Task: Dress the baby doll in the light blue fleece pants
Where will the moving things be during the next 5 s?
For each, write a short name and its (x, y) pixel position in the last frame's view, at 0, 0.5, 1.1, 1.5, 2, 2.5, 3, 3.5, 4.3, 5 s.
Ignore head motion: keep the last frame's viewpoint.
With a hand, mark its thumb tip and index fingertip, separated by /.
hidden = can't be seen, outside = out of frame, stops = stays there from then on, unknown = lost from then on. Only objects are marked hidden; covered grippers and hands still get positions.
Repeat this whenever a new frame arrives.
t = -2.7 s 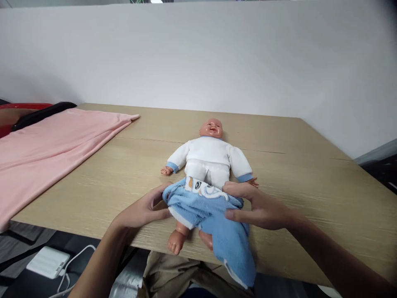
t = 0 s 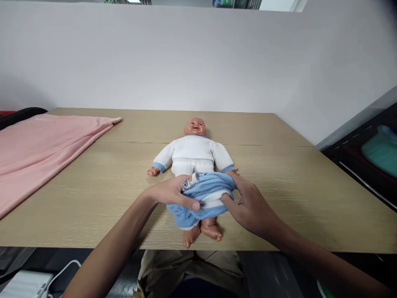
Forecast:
light blue fleece overall pants: (202, 197) (205, 205) (214, 221) (220, 228) (219, 228) (213, 218) (211, 207) (210, 206) (207, 194) (204, 182)
left hand: (201, 213)/(211, 200) (193, 231)/(196, 222) (208, 222)/(214, 215) (207, 226)/(215, 210) (205, 224)/(216, 203) (202, 214)/(220, 195) (209, 217)/(213, 200) (209, 206)/(210, 196) (213, 208)/(214, 171) (203, 170)/(200, 162)
right hand: (221, 193)/(222, 191) (220, 210)/(209, 197) (221, 219)/(217, 205) (232, 240)/(228, 231) (225, 234)/(224, 218) (220, 220)/(221, 211) (226, 208)/(226, 194) (232, 200)/(227, 196) (217, 167)/(218, 173) (220, 166)/(219, 169)

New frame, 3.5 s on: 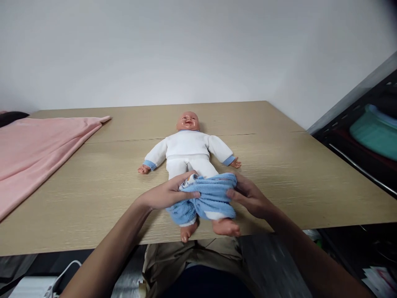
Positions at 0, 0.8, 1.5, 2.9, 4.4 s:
light blue fleece overall pants: (205, 197) (201, 186) (199, 175) (190, 158) (195, 160)
baby doll in white top: (188, 159) (188, 159) (188, 159) (188, 159) (196, 158)
left hand: (203, 197)/(205, 187) (207, 198)/(208, 162) (196, 163)/(193, 155) (183, 133)/(181, 138) (176, 139)/(173, 144)
right hand: (225, 189)/(222, 186) (211, 159)/(212, 164) (214, 157)/(213, 161) (202, 135)/(205, 140) (206, 134)/(210, 138)

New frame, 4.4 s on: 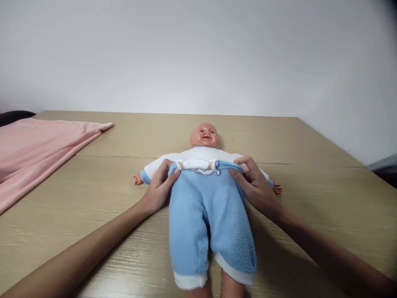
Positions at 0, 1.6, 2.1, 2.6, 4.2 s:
light blue fleece overall pants: (208, 207) (214, 207) (211, 201) (210, 200) (200, 200)
left hand: (181, 170)/(177, 174) (182, 180)/(184, 181) (177, 166)/(177, 172) (178, 167)/(177, 171) (170, 176)/(171, 175)
right hand: (227, 168)/(230, 170) (243, 178)/(243, 186) (240, 163)/(240, 169) (237, 166)/(239, 171) (173, 154)/(164, 149)

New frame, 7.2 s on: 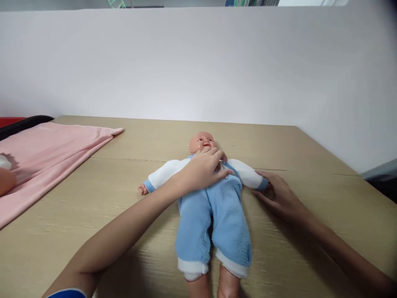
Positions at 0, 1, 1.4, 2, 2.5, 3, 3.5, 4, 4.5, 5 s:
left hand: (229, 169)/(224, 163) (240, 168)/(236, 170) (239, 164)/(233, 165) (226, 158)/(227, 160) (217, 157)/(221, 156) (225, 159)/(221, 155) (231, 174)/(230, 172) (185, 183)/(181, 185) (186, 186)/(181, 186) (193, 173)/(195, 168)
right hand: (255, 189)/(253, 173) (235, 178)/(228, 171) (245, 167)/(242, 172) (228, 154)/(226, 157) (228, 175)/(224, 159) (241, 182)/(238, 168) (239, 184)/(235, 175) (233, 178)/(231, 180) (234, 176)/(236, 178) (249, 183)/(250, 170)

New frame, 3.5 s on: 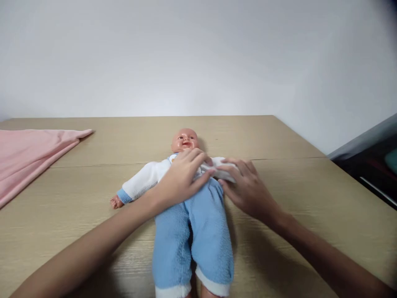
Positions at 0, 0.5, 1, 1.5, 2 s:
left hand: (211, 171)/(210, 169) (163, 185)/(161, 188) (165, 188)/(161, 189) (170, 175)/(172, 168) (232, 167)/(234, 152)
right hand: (221, 179)/(216, 170) (214, 173)/(213, 176) (216, 171)/(218, 172) (232, 176)/(232, 163) (248, 171)/(277, 157)

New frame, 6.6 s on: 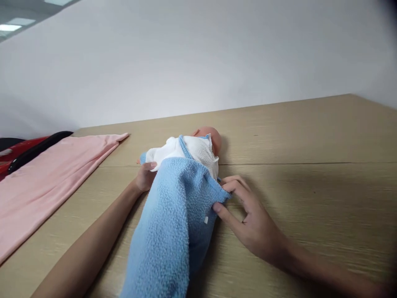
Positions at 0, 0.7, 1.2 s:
right hand: (215, 203)/(219, 204) (216, 198)/(217, 200) (213, 187)/(220, 181)

